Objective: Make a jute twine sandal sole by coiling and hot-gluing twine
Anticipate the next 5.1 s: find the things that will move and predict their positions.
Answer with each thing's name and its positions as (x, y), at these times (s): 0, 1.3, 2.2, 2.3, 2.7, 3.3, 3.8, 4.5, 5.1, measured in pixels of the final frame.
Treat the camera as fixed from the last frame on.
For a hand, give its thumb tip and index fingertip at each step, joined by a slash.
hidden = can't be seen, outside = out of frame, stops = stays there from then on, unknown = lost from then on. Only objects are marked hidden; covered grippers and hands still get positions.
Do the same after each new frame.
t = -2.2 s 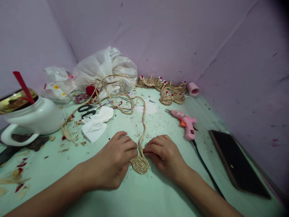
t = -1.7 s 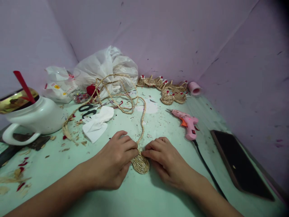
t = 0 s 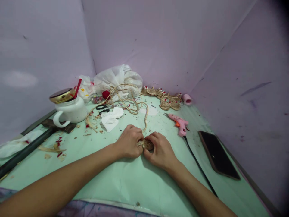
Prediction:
coiled jute twine sole: (144, 145) (142, 143) (142, 144) (143, 145) (143, 143) (146, 144) (149, 134) (140, 130) (139, 129)
left hand: (140, 147)/(142, 144) (139, 147)/(141, 146) (139, 146)/(142, 145) (139, 147)/(142, 145) (139, 146)/(141, 146) (138, 144)/(144, 142) (145, 136)/(141, 121) (142, 133)/(140, 134) (140, 131)/(135, 134)
right hand: (146, 148)/(144, 143) (144, 147)/(143, 147) (145, 146)/(144, 147) (146, 147)/(145, 145) (143, 146)/(143, 149) (152, 137)/(149, 135) (151, 139)/(152, 134) (176, 123)/(183, 122) (174, 125)/(175, 127)

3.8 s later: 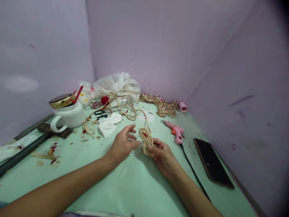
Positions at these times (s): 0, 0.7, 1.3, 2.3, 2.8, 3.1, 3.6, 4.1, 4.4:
coiled jute twine sole: (146, 141) (138, 137) (136, 136) (134, 132) stops
pink hot glue gun: (176, 130) (176, 129) (174, 127) (163, 138) (162, 138) (162, 137) (163, 137) (164, 136) (165, 135)
left hand: (142, 143)/(139, 128) (140, 140)/(137, 141) (137, 138)/(133, 140) (137, 134)/(135, 134) (137, 134)/(135, 133) (137, 134)/(136, 134) stops
right hand: (148, 146)/(149, 141) (172, 130)/(179, 130) (171, 132)/(172, 135) (164, 146)/(159, 146) (163, 146)/(159, 147) (164, 145)/(159, 146) (164, 144)/(160, 146) (165, 144)/(162, 146) (166, 143)/(163, 146)

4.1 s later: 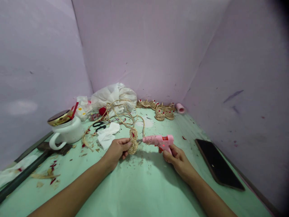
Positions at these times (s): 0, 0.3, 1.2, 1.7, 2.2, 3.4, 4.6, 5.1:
coiled jute twine sole: (133, 141) (134, 141) (135, 144) (136, 145) (136, 147) (129, 152) (132, 160) (133, 160)
pink hot glue gun: (161, 142) (163, 141) (165, 139) (166, 138) (168, 135) (173, 134) stops
left hand: (135, 143)/(135, 143) (136, 144)/(136, 144) (136, 145)/(137, 145) (137, 146)/(138, 146) (137, 149)/(135, 150) (129, 152)/(128, 150) (134, 169)/(128, 168) (129, 172)/(128, 169)
right hand: (163, 150)/(161, 152) (164, 149)/(162, 152) (165, 147)/(164, 149) (165, 147)/(164, 148) (168, 141)/(166, 145) (153, 154)/(152, 160) (142, 165)/(143, 166) (143, 160)/(146, 168)

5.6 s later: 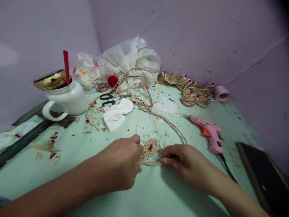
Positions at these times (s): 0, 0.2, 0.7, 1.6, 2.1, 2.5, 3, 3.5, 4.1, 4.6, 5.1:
coiled jute twine sole: (146, 152) (146, 152) (147, 152) (148, 150) (150, 149) stops
left hand: (138, 168)/(138, 164) (137, 168)/(138, 164) (141, 167)/(139, 162) (143, 162)/(141, 162) (147, 164)/(143, 160) (147, 160)/(144, 154) (145, 158)/(144, 156) (145, 158)/(145, 158) (145, 157)/(146, 156) (145, 156)/(147, 159) (145, 159)/(146, 158)
right hand: (163, 159)/(164, 166) (162, 159)/(162, 163) (161, 157)/(164, 160) (162, 153)/(164, 159) (162, 153)/(164, 159) (162, 153)/(164, 160) (161, 155)/(164, 162) (165, 154)/(163, 153) (168, 149)/(164, 149) (167, 144)/(164, 146) (166, 152)/(159, 151)

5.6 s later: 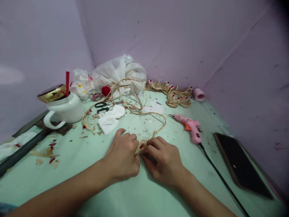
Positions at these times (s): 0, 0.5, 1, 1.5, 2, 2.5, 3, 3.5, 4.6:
left hand: (136, 154)/(136, 154) (129, 149)/(132, 157) (126, 150)/(133, 154) (129, 151)/(130, 155) (130, 156)/(129, 158) (131, 149)/(135, 151) (137, 154)/(133, 154) stops
right hand: (145, 155)/(143, 155) (142, 155)/(139, 155) (141, 154)/(141, 157) (141, 153)/(141, 158) (141, 154)/(139, 155) (142, 155)/(140, 156) (149, 151)/(146, 150) (155, 146)/(152, 144) (155, 146)/(153, 145)

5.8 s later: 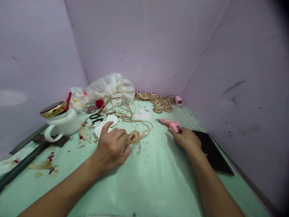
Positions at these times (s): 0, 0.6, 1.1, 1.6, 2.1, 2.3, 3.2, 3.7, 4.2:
coiled jute twine sole: (132, 138) (131, 134) (128, 132) (129, 133) (130, 134) (130, 135) (134, 139) (134, 140) (133, 156)
pink hot glue gun: (173, 125) (178, 116) (166, 128) (166, 130) (167, 128) (167, 128) (165, 129) (163, 129) (172, 128)
left hand: (128, 143)/(129, 141) (126, 139)/(128, 134) (123, 136)/(126, 131) (123, 137)/(127, 132) (124, 138)/(127, 133) (124, 138)/(128, 134) (127, 141)/(132, 138) (127, 142)/(132, 140) (127, 159)/(128, 159)
right hand: (171, 129)/(177, 131) (171, 125)/(169, 126) (165, 140)/(162, 136) (166, 141)/(164, 140) (166, 141)/(165, 140) (165, 139)/(165, 139) (165, 140)/(166, 140) (163, 139)/(161, 137) (173, 131)/(174, 132)

